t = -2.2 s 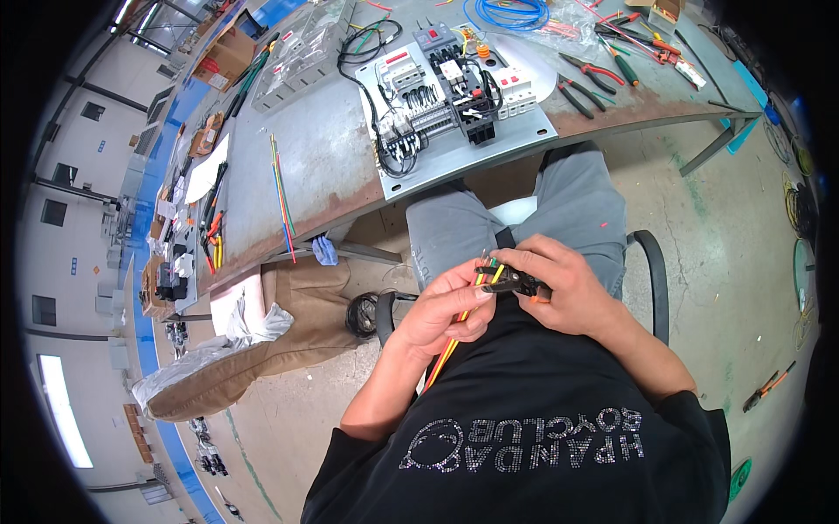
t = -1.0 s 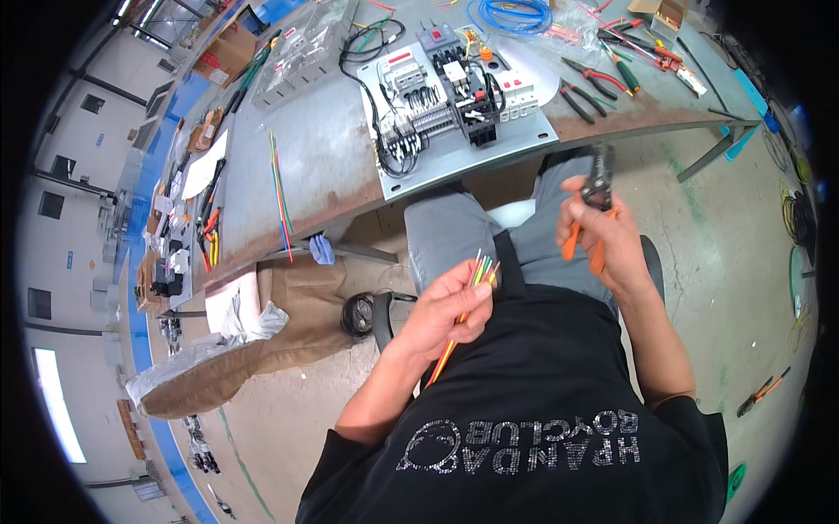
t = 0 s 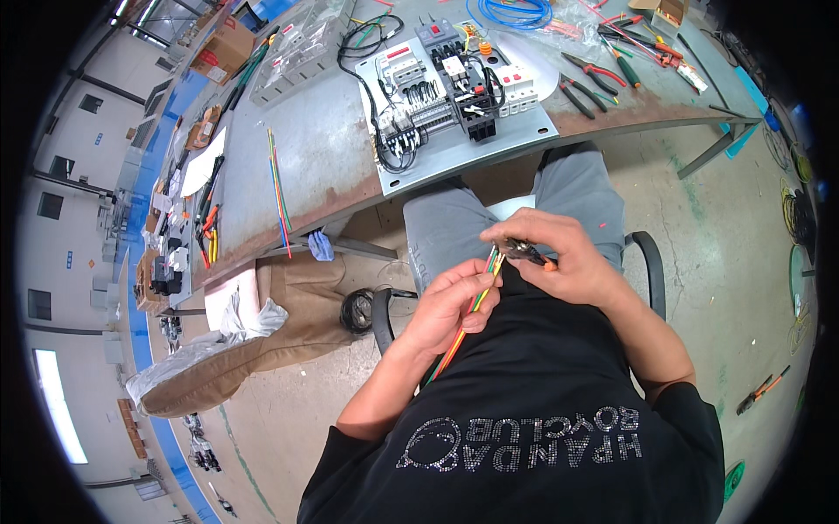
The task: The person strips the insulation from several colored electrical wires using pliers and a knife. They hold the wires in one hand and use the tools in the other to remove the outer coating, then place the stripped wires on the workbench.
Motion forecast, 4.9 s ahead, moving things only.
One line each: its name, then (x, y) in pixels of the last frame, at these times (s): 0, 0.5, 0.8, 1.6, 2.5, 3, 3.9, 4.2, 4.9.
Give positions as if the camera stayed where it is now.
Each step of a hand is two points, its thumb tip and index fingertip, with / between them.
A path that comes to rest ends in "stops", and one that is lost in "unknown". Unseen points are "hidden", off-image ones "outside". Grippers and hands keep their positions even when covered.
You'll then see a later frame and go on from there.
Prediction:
orange-handled wire stripper pliers: (528, 255) (533, 228) (534, 226) (536, 225) (529, 230) (530, 235) (534, 262) (531, 274) (524, 288)
left hand: (485, 273)/(500, 283) (490, 277)/(501, 282) (492, 278)/(504, 279) (488, 280)/(507, 281) (495, 284)/(509, 286) (491, 277)/(504, 283) (489, 279)/(496, 280) (489, 286)/(498, 286) (485, 295)/(500, 285)
right hand: (512, 258)/(490, 233) (514, 256)/(496, 220) (513, 253)/(495, 220) (513, 247)/(497, 219) (512, 250)/(489, 229) (507, 258)/(489, 231) (527, 272)/(511, 241) (531, 278)/(509, 239) (529, 294)/(502, 255)

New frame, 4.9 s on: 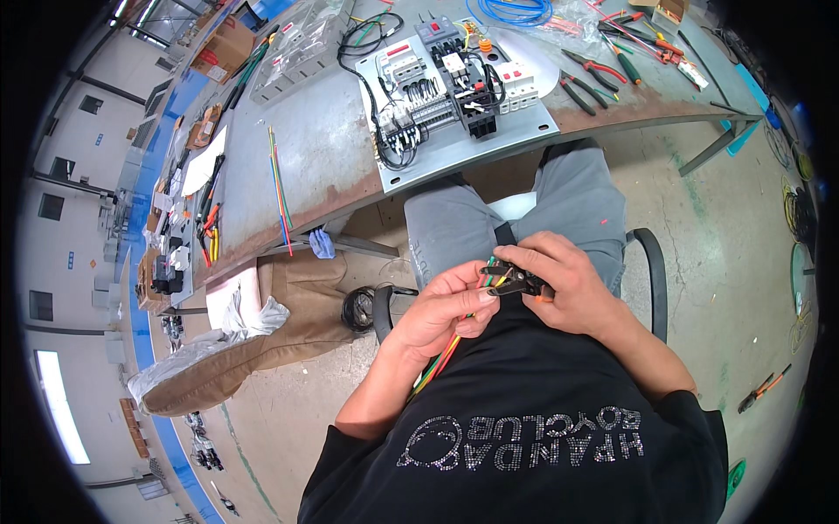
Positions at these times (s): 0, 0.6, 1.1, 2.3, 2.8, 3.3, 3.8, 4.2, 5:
orange-handled wire stripper pliers: (526, 284) (527, 286) (528, 288) (581, 197) (541, 265) (533, 282) (532, 286) (533, 287) (604, 204)
left hand: (486, 292)/(502, 282) (489, 292)/(500, 284) (489, 293)/(501, 283) (496, 274)/(505, 279) (487, 280)/(496, 270) (489, 290)/(495, 273) (491, 293)/(496, 279) (492, 295)/(502, 276) (483, 282)/(498, 283)
right hand: (530, 291)/(503, 252) (529, 295)/(502, 257) (526, 296)/(500, 260) (561, 210)/(560, 178) (533, 274)/(516, 234) (533, 287)/(511, 241) (525, 294)/(506, 252) (528, 294)/(509, 255) (583, 206)/(572, 182)

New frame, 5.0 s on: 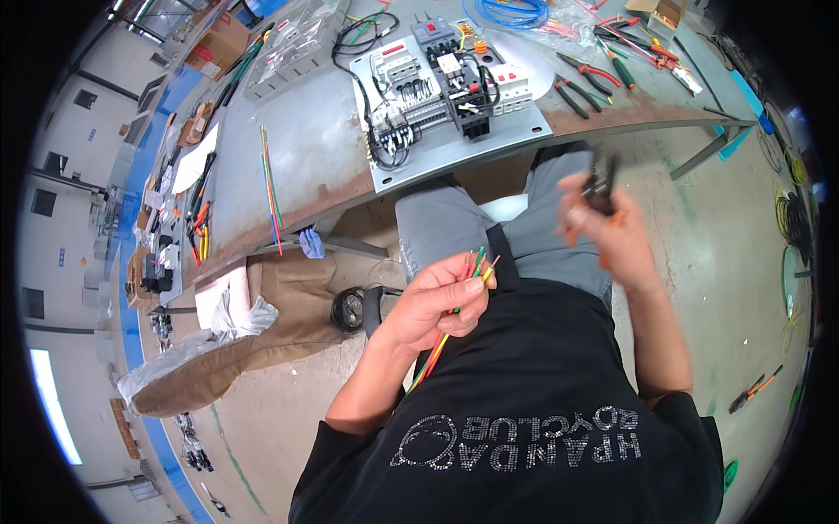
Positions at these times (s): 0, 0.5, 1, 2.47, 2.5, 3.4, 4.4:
orange-handled wire stripper pliers: (596, 207) (524, 221) (521, 228) (516, 283) (516, 283) (523, 277) (537, 255)
left hand: (475, 283)/(490, 285) (482, 279)/(503, 276) (489, 281)/(510, 284) (471, 283)/(483, 277) (471, 284)/(484, 277) (483, 277)/(495, 276) (490, 279)/(500, 277)
right hand: (576, 208)/(565, 184) (501, 244)/(485, 216) (498, 255)/(479, 224) (518, 291)/(498, 249) (518, 292)/(497, 250) (524, 285)/(503, 252) (542, 248)/(534, 221)

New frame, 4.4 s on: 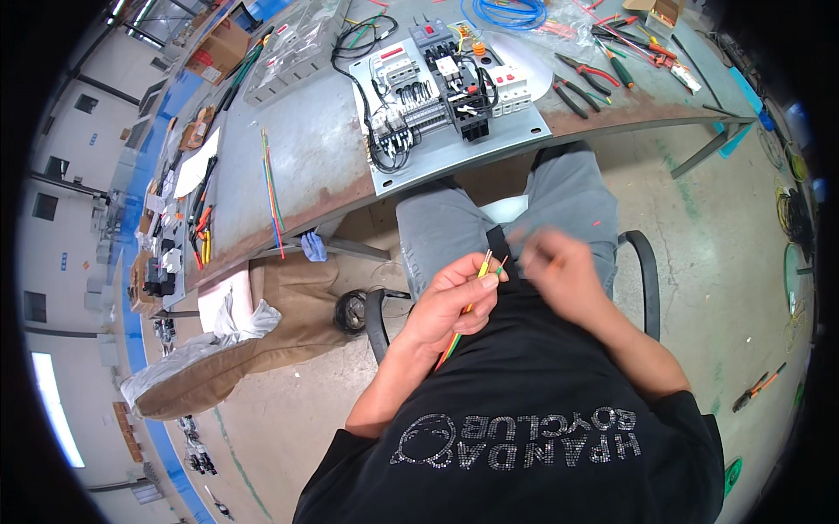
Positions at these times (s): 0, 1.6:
bundle of red, yellow and green wires: (464, 318) (309, 233)
left hand: (490, 279)/(500, 277) (293, 146)/(319, 142)

